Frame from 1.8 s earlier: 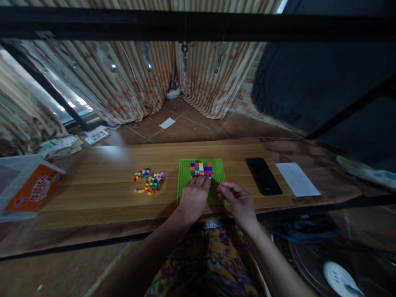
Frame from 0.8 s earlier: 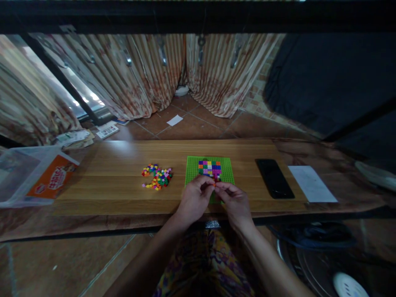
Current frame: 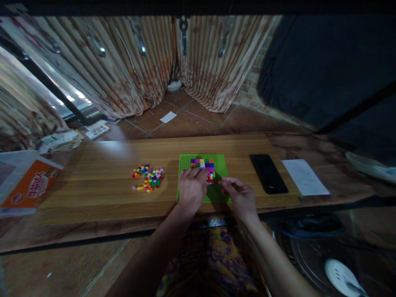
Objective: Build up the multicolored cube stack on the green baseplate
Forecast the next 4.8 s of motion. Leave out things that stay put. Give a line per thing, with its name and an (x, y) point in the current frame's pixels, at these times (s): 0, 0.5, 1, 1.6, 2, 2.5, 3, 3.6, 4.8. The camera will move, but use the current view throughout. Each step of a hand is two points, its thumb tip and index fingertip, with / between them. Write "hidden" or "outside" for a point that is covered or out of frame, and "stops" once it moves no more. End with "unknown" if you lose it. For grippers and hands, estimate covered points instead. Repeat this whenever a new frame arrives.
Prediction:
left hand: (206, 176)/(208, 177) (208, 183)/(208, 174) (154, 195)/(156, 186) (135, 200)/(135, 189) (135, 201)/(135, 190) (138, 201)/(137, 190) (172, 198)/(174, 189) (207, 190)/(206, 176) (207, 191)/(208, 177)
right hand: (222, 181)/(223, 180) (216, 195)/(216, 193) (190, 209)/(187, 207) (152, 194)/(148, 195) (154, 196)/(153, 197) (160, 196)/(157, 197) (192, 193)/(184, 195) (209, 176)/(200, 168) (207, 172)/(210, 165)

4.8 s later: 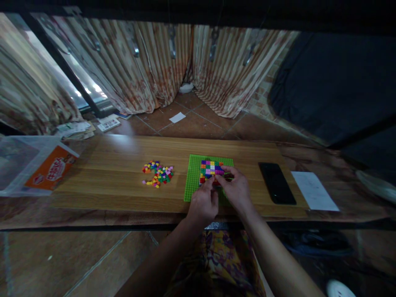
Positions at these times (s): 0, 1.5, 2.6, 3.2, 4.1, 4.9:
small yellow brick: hidden hidden (170, 189) (213, 173) hidden hidden
left hand: (216, 192)/(217, 179) (157, 191)/(154, 182) (156, 189)/(154, 181) (205, 190)/(206, 179) (213, 189)/(213, 175) (213, 190)/(213, 175)
right hand: (216, 174)/(219, 168) (166, 188)/(164, 189) (172, 188)/(170, 190) (217, 176)/(212, 172) (219, 171)/(219, 165) (218, 173)/(219, 163)

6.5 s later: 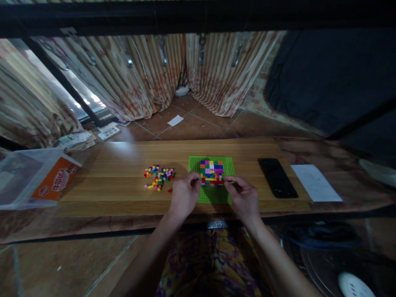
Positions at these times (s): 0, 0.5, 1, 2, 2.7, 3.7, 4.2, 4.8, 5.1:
small green brick: (201, 176) (211, 171) hidden hidden hidden hidden hidden hidden hidden
left hand: (199, 181)/(202, 179) (210, 176)/(213, 173) (211, 175)/(212, 174) (208, 176)/(211, 171) (165, 189)/(167, 184) (170, 186)/(172, 182) (178, 185)/(181, 185) (182, 181)/(184, 181) (193, 179)/(195, 177)
right hand: (226, 182)/(223, 180) (229, 183)/(226, 181) (229, 182)/(224, 180) (215, 170)/(214, 163) (230, 180)/(228, 177) (228, 185)/(225, 182) stops

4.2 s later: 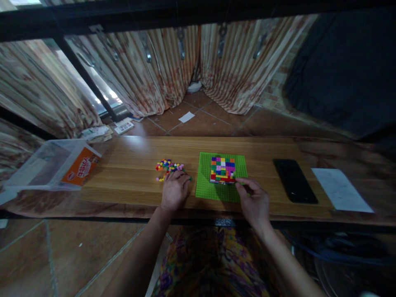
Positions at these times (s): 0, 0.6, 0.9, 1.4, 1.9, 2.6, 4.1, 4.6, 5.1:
small dark green brick: (191, 179) (191, 179) (191, 179) (191, 179) (191, 179) (191, 179) hidden (218, 179) (221, 177)
small lime green brick: hidden hidden (204, 172) (223, 178) (223, 172) hidden hidden hidden hidden
left hand: (188, 180)/(191, 180) (192, 176)/(194, 176) (204, 175)/(206, 173) (226, 182)/(223, 179) (221, 181)/(224, 174) (226, 184)/(228, 175) (194, 178)/(196, 180) (219, 176)/(218, 181) (217, 177)/(218, 178)
right hand: (239, 184)/(235, 181) (240, 184)/(236, 182) (238, 183)/(233, 181) (227, 186)/(221, 183) (228, 174)/(223, 171) (229, 172)/(229, 167) (240, 179)/(237, 175) (222, 184)/(218, 180) (228, 177)/(224, 175)

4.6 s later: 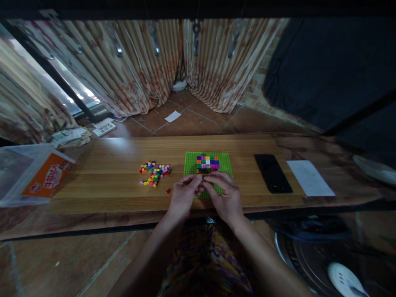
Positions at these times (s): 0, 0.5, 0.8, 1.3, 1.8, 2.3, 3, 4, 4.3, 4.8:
small red brick: (168, 191) (168, 191) (168, 191) (168, 191) (168, 191) (174, 191) (182, 192) (199, 173) hidden hidden
left hand: (204, 175)/(203, 180) (202, 177)/(203, 177) (201, 181)/(201, 173) (206, 184)/(207, 172) (205, 185)/(207, 172) (181, 192)/(181, 182) (183, 194)/(184, 193) (202, 180)/(204, 170) stops
right hand: (206, 183)/(203, 180) (212, 176)/(208, 174) (215, 171)/(211, 170) (212, 171)/(209, 171) (212, 178)/(205, 172) (213, 177)/(207, 173) (206, 193)/(200, 188) (207, 170)/(203, 168) (208, 172)/(206, 167) (208, 166)/(216, 156)

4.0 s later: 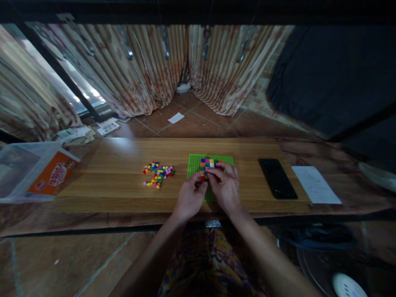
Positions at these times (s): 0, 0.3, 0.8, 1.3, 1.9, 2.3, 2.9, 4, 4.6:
small pink brick: hidden hidden hidden hidden hidden hidden (198, 175) (207, 169) hidden
left hand: (206, 183)/(208, 172) (208, 183)/(211, 173) (208, 184)/(210, 171) (209, 186)/(210, 172) (171, 177)/(172, 170) (171, 179)/(173, 176) (193, 179)/(197, 178) (204, 173)/(206, 169) (203, 174)/(203, 162)
right hand: (211, 173)/(207, 170) (213, 174)/(210, 169) (213, 169)/(220, 159) (212, 168)/(220, 157) (219, 175)/(224, 166) (222, 176)/(225, 169) (226, 179)/(227, 172) (225, 177)/(224, 170) (210, 166)/(221, 155)

